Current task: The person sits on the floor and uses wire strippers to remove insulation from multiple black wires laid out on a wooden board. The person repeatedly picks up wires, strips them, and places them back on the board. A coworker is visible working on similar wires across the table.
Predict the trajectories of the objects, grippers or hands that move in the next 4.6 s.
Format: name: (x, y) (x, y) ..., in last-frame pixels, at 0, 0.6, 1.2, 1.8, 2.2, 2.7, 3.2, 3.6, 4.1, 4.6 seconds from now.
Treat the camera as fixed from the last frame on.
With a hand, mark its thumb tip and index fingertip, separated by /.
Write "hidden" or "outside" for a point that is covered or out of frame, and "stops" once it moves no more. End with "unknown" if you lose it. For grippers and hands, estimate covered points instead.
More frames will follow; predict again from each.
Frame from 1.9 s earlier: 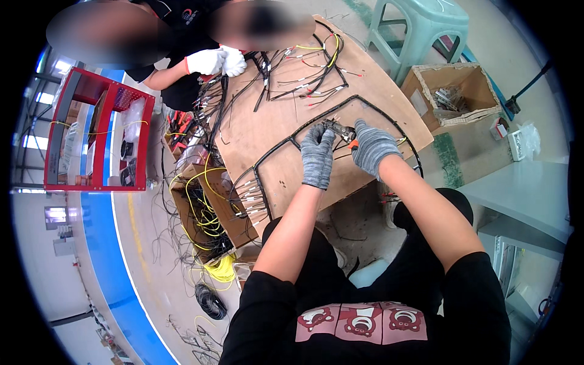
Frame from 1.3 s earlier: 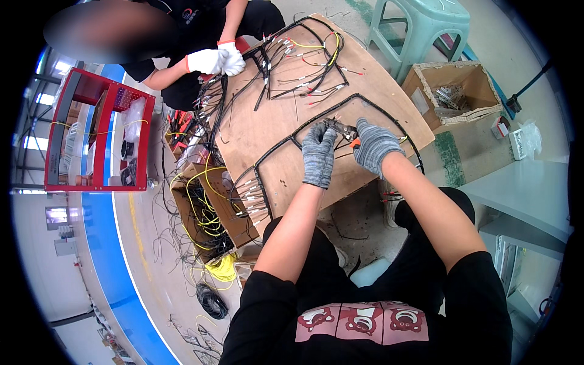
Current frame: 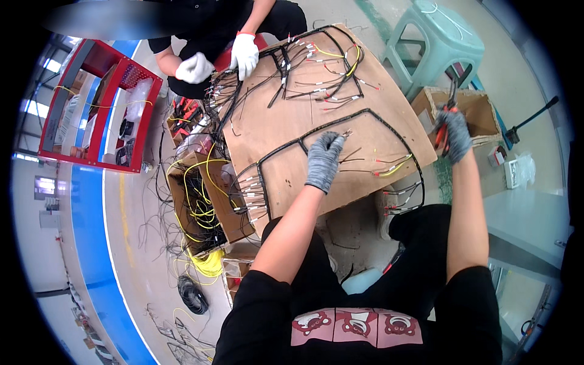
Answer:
orange-handled wire strippers: (447, 117) (362, 133) (432, 108) (362, 144) (357, 146) (357, 147) (357, 146) (365, 144) (442, 122) (385, 117)
right hand: (432, 115)/(431, 112) (362, 136)/(362, 123) (429, 115)/(435, 106) (370, 154)/(374, 140) (365, 155)/(369, 140) (364, 154)/(368, 141) (367, 153)/(370, 135) (359, 158)/(364, 148) (434, 109)/(433, 102) (375, 122)/(377, 107)

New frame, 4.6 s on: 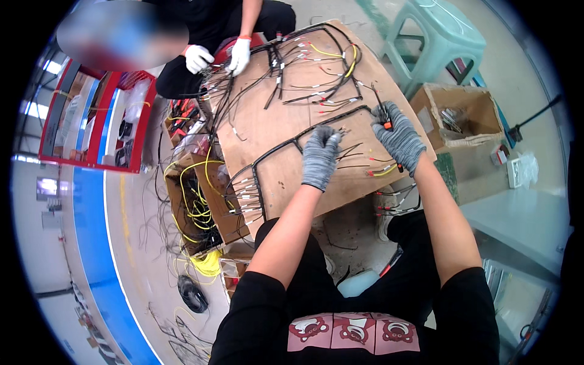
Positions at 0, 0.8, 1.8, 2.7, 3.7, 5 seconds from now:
orange-handled wire strippers: (386, 120) (397, 102) (366, 150) (360, 151) (360, 152) (427, 123)
black wire harness: (299, 146) (323, 139) (303, 148) stops
left hand: (336, 137)/(335, 137) (368, 130)/(366, 126) (342, 144)/(343, 143) (341, 140)/(343, 141) (340, 141)/(344, 140) (346, 144)/(346, 139)
right hand: (376, 126)/(378, 110) (387, 108)/(382, 90) (374, 155)/(374, 144) (369, 155)/(368, 144) (370, 154)/(368, 145) (413, 126)/(413, 118)

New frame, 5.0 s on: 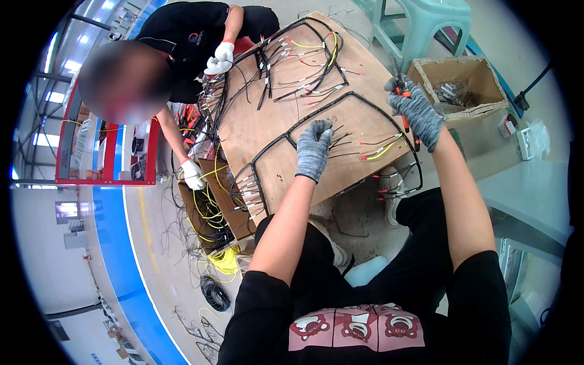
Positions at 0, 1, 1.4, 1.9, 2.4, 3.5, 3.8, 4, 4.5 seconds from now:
orange-handled wire strippers: (403, 92) (344, 136) (344, 137) (346, 137) (406, 88) (358, 145) (344, 150) stops
left hand: (330, 130)/(330, 125) (325, 127)/(328, 126) (326, 128)/(329, 127) (325, 129)/(325, 130) (327, 131)/(327, 127) (324, 141)/(322, 139) stops
right hand: (389, 99)/(388, 91) (354, 140)/(352, 128) (354, 141)/(352, 129) (351, 141)/(352, 136) (390, 89)/(391, 84) (363, 149)/(362, 135) (356, 153)/(353, 143) stops

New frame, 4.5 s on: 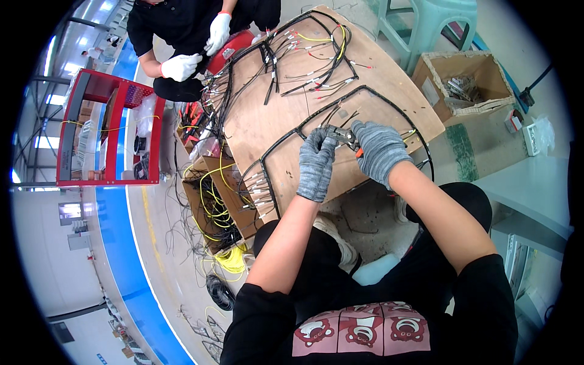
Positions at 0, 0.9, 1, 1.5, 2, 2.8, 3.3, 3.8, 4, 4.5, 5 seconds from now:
orange-handled wire strippers: (355, 145) (357, 145) (358, 145) (444, 89) (356, 136) (416, 102) (383, 125) (357, 138) stops
left hand: (333, 138)/(335, 132) (336, 136)/(338, 134) (336, 136)/(339, 135) (341, 141)/(342, 140) (350, 145)/(348, 144) (357, 140)/(352, 135) (341, 131)/(339, 127) (335, 130)/(337, 126) stops
right hand: (367, 147)/(364, 136) (368, 148)/(366, 138) (367, 150)/(367, 141) (435, 83)/(432, 81) (360, 140)/(351, 121) (410, 98)/(408, 88) (385, 125)/(383, 113) (369, 140)/(365, 129) (364, 141)/(361, 126) stops

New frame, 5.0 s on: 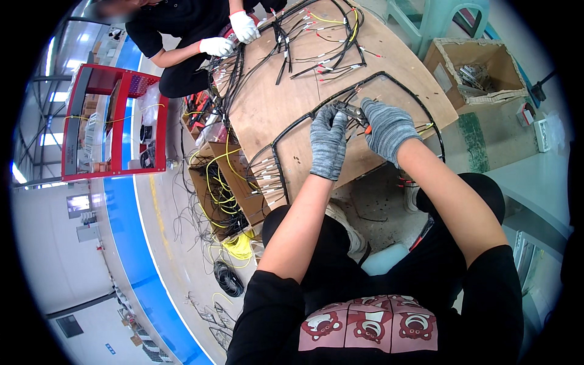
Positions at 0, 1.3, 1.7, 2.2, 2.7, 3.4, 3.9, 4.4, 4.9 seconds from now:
orange-handled wire strippers: (364, 122) (418, 89) (372, 124) (371, 123) (371, 122) (372, 121) (472, 75) (372, 123) (420, 83)
black wire harness: (311, 117) (321, 121) (317, 119) (314, 118) (315, 117) (315, 117) (316, 123) (321, 124) (313, 126)
left hand: (342, 113)/(344, 109) (368, 129)/(368, 126) (351, 117)/(352, 118) (352, 115)/(353, 115) (352, 114)/(353, 114) (352, 112)/(352, 117) (359, 124)/(359, 123) (366, 123)/(364, 120) (364, 120)/(360, 117)
right hand: (375, 126)/(372, 111) (407, 94)/(408, 81) (384, 126)/(379, 112) (381, 125)/(378, 111) (382, 126)/(379, 112) (382, 126)/(381, 116) (462, 63)/(458, 59) (377, 123)/(372, 105) (412, 84)/(412, 66)

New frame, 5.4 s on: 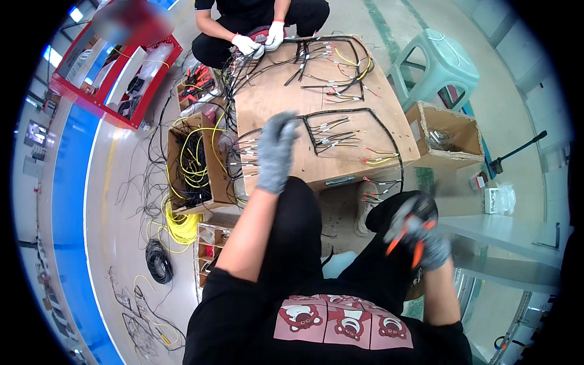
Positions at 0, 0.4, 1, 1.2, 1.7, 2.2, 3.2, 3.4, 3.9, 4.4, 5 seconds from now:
orange-handled wire strippers: (420, 224) (356, 283) (370, 280) (373, 274) (395, 231) (358, 208) (332, 98) (340, 100) (335, 107) (324, 113) (332, 120)
black wire harness: (308, 127) (308, 127) (306, 132) (300, 132) (311, 135) (326, 131) (289, 121) (295, 121) (305, 119) (306, 121) (317, 118)
left hand: (296, 126)/(295, 117) (232, 217)/(230, 214) (250, 213)/(252, 207) (253, 220)/(249, 213) (255, 191)/(251, 184) (210, 165)/(207, 156) (247, 142)/(245, 145) (246, 138)/(246, 141) (259, 136)/(256, 136) (238, 166)/(236, 164) (231, 154)/(229, 150)
right hand: (413, 222)/(405, 213) (352, 300)/(341, 280) (353, 289)/(355, 262) (355, 284)/(359, 254) (372, 241)/(376, 210) (338, 219)/(337, 200) (320, 112)/(319, 97) (328, 114)/(328, 97) (324, 117)/(324, 102) (320, 124)/(320, 111) (324, 130)/(323, 113)

